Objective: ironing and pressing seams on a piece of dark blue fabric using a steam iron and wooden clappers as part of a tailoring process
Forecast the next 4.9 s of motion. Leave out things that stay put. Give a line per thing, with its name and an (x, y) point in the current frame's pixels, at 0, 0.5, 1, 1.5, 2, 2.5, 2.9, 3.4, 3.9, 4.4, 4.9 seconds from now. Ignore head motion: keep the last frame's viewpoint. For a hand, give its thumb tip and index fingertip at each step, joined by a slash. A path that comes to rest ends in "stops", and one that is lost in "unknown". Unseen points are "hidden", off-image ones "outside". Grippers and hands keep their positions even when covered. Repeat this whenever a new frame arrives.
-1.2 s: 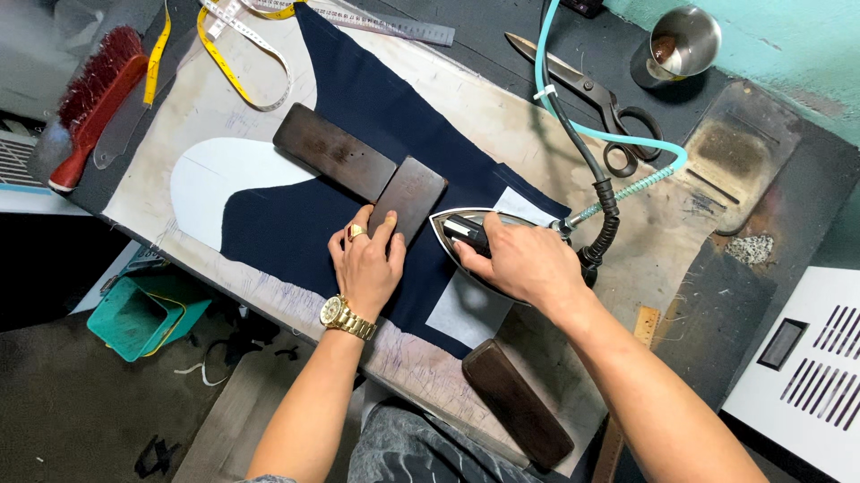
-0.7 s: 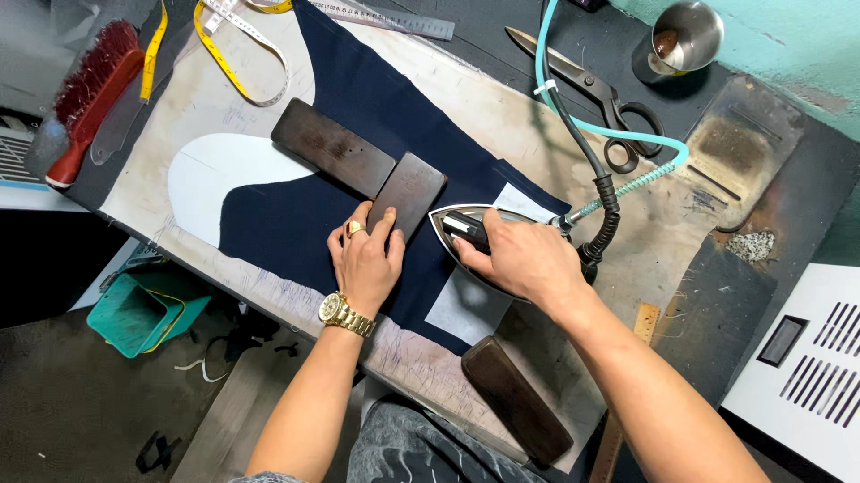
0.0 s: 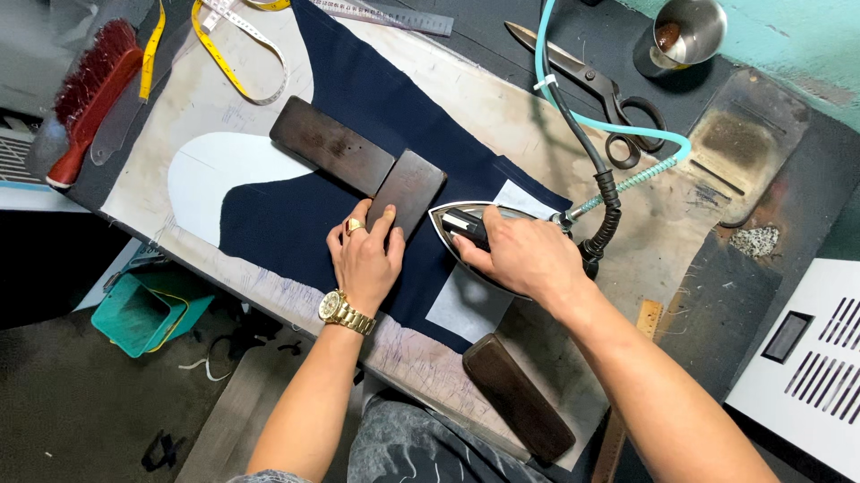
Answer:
steam iron: (499, 248) (514, 240) (561, 284) (571, 303) (598, 306) (632, 276) (640, 274) (638, 270) (633, 267) (650, 275) (675, 291)
dark wooden clapper: (404, 197) (402, 208) (437, 232) (448, 225) (483, 240) stops
dark wooden clapper: (332, 146) (332, 146) (332, 146) (332, 146) (332, 146) (332, 146) (332, 153) (335, 152) (376, 178) stops
left hand: (397, 231)/(391, 210) (403, 241)/(384, 207) (417, 236)/(424, 206) (440, 230)/(468, 210) (475, 234)/(497, 216) (455, 272)/(476, 237) (340, 180)/(355, 127) (327, 177)/(363, 130) (367, 207)/(400, 158) (361, 262)/(362, 235) (346, 272)/(343, 248)
right hand: (455, 241)/(498, 243) (481, 252)/(520, 252) (528, 308)/(578, 311) (528, 329)/(580, 336) (589, 313)/(620, 323) (673, 243)/(676, 281) (686, 227)/(681, 256) (682, 228)/(679, 256) (681, 226)/(676, 256) (691, 231)/(690, 246) (782, 327)/(786, 315)

